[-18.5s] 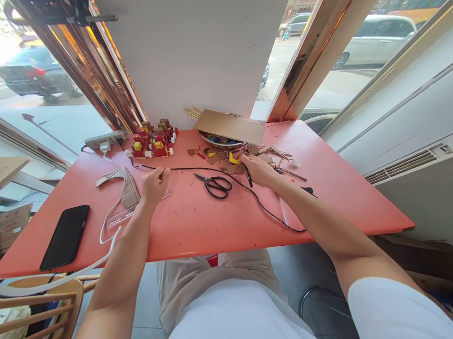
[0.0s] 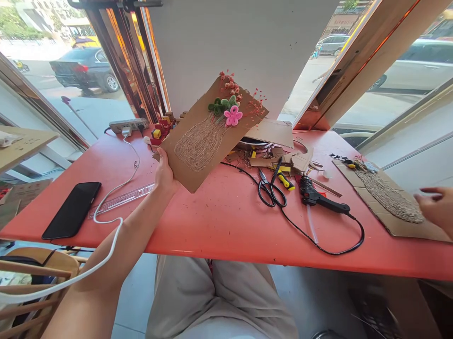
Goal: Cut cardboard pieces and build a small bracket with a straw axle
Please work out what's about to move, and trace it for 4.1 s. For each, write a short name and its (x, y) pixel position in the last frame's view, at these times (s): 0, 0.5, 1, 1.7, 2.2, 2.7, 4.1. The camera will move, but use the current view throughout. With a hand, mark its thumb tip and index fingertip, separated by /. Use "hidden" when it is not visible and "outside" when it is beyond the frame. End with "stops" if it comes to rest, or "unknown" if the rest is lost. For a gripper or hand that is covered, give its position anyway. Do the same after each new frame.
black scissors: (268, 188) (268, 188) (268, 188) (268, 188) (261, 199) (239, 195) (242, 202)
cardboard with twine vase and pink flower: (210, 134) (218, 140) (220, 122) (227, 142) (219, 138) (220, 141) (233, 141)
left hand: (155, 146)/(167, 140) (159, 140)/(174, 138) (182, 143)/(184, 139) (193, 153)/(194, 153) (195, 157)/(193, 149) (199, 161)/(197, 155) (211, 173)/(202, 164)

